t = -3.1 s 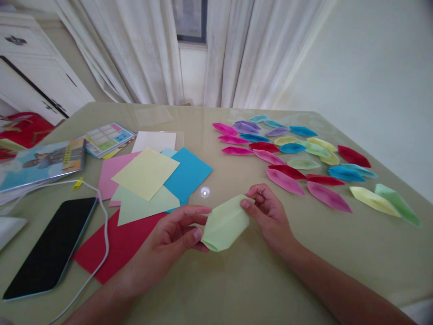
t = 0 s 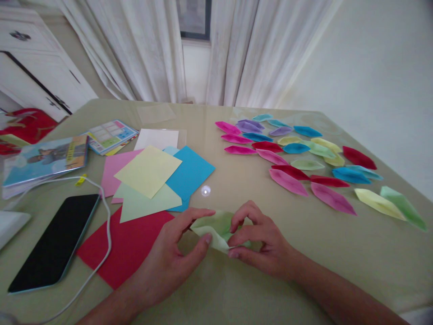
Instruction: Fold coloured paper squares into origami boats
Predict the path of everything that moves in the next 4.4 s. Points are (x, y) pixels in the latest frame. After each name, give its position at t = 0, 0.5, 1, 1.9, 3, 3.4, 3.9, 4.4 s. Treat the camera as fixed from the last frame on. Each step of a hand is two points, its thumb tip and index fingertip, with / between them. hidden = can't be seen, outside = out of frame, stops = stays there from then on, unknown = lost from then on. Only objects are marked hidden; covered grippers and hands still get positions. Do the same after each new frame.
light green folded origami paper: (218, 231) (230, 240) (231, 244) (230, 241) stops
left hand: (208, 233)/(212, 213) (216, 235)/(222, 213) (217, 233)/(207, 227) (218, 241)/(227, 231) (222, 250)/(225, 236) (221, 253)/(225, 234) (223, 256)/(225, 240) (223, 255)/(225, 235)
right hand: (229, 255)/(229, 250) (226, 250)/(227, 249) (224, 255)/(223, 252) (229, 239)/(230, 235) (234, 245)/(234, 244) (232, 245)/(229, 243) (234, 255)/(237, 249) (229, 257)/(220, 251)

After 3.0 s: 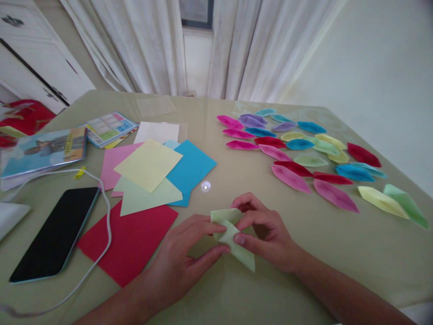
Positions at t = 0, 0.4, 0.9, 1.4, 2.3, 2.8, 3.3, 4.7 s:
light green folded origami paper: (231, 236) (230, 236) (231, 237) (231, 236) (236, 245) (235, 247) (236, 251) (236, 255)
left hand: (223, 245)/(226, 231) (222, 247)/(227, 230) (224, 250)/(227, 235) (224, 250)/(227, 230) (222, 245)/(232, 241) (223, 242)/(231, 219) (222, 239)/(229, 222) (222, 234)/(230, 226)
right hand: (236, 240)/(236, 239) (233, 240)/(231, 238) (235, 250)/(238, 245) (231, 252)/(221, 246) (234, 247)/(235, 242) (234, 233)/(231, 230) (230, 234)/(232, 230) (229, 231)/(232, 232)

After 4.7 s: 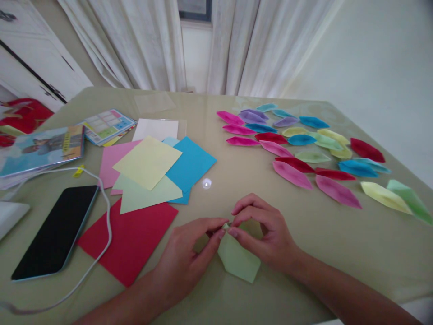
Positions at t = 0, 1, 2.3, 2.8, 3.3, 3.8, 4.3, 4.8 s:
light green folded origami paper: (236, 252) (238, 249) (238, 249) (242, 257) (231, 239) (223, 207) (228, 218) (224, 219)
left hand: (222, 231)/(230, 223) (218, 232)/(231, 228) (226, 238)/(229, 233) (225, 236)/(225, 221) (214, 218)/(215, 211) (202, 203)/(198, 198) (224, 230)/(220, 231) (224, 230)/(224, 230)
right hand: (230, 229)/(232, 229) (231, 233)/(228, 232) (231, 233)/(228, 233) (229, 228)/(232, 227) (229, 223)/(226, 219) (234, 207)/(237, 207) (246, 197)/(247, 221) (255, 190)/(249, 215)

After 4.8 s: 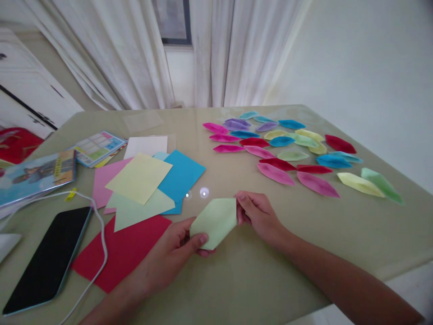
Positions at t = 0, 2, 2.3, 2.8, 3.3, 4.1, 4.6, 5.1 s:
light green folded origami paper: (214, 223) outside outside outside outside outside outside outside
left hand: (214, 233)/(216, 234) outside outside outside outside outside outside outside
right hand: (238, 192)/(237, 216) outside outside outside outside outside outside outside

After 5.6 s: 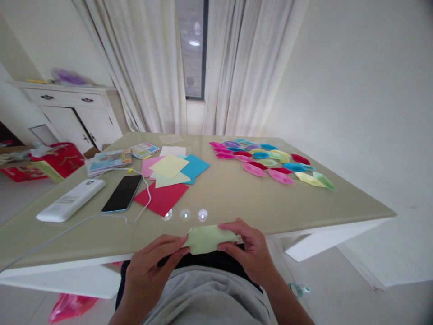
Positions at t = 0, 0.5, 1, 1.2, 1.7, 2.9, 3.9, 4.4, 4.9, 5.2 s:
light green folded origami paper: (210, 239) (208, 243) (206, 245) (208, 246) (207, 250) (206, 253) (207, 262) (208, 259) (209, 258) (209, 255)
left hand: (187, 249)/(187, 241) (184, 249)/(187, 244) (183, 252)/(192, 247) (181, 258)/(192, 254) (188, 259)/(193, 253) (197, 265)/(197, 264) (190, 260)/(191, 276) (196, 254)/(191, 267) (199, 272)/(203, 253) (198, 266)/(204, 249)
right hand: (219, 245)/(219, 228) (224, 243)/(218, 229) (219, 250)/(212, 243) (215, 256)/(212, 242) (220, 250)/(211, 249) (219, 252)/(212, 254) (219, 258)/(216, 265) (219, 258)/(217, 264) (222, 252)/(220, 258) (222, 251)/(220, 258)

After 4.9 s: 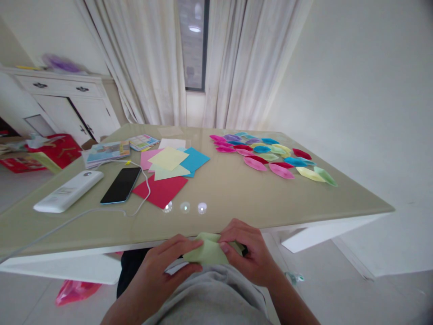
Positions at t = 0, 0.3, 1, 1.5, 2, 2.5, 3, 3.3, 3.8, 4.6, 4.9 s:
left hand: (199, 263)/(203, 245) (197, 258)/(204, 241) (189, 255)/(200, 242) (185, 256)/(194, 246) (194, 262)/(202, 256) (189, 268)/(198, 255) (187, 269)/(198, 259) (190, 265)/(198, 256) (198, 263)/(203, 255) (200, 261)/(205, 256) (200, 261)/(204, 262)
right hand: (222, 244)/(219, 250) (222, 244)/(220, 250) (218, 244)/(220, 247) (222, 246)/(224, 251) (224, 249)/(227, 255) (216, 252)/(213, 246) (212, 271)/(212, 246) (212, 274)/(210, 249) (210, 265)/(209, 251) (214, 260)/(209, 258) (213, 262)/(210, 259)

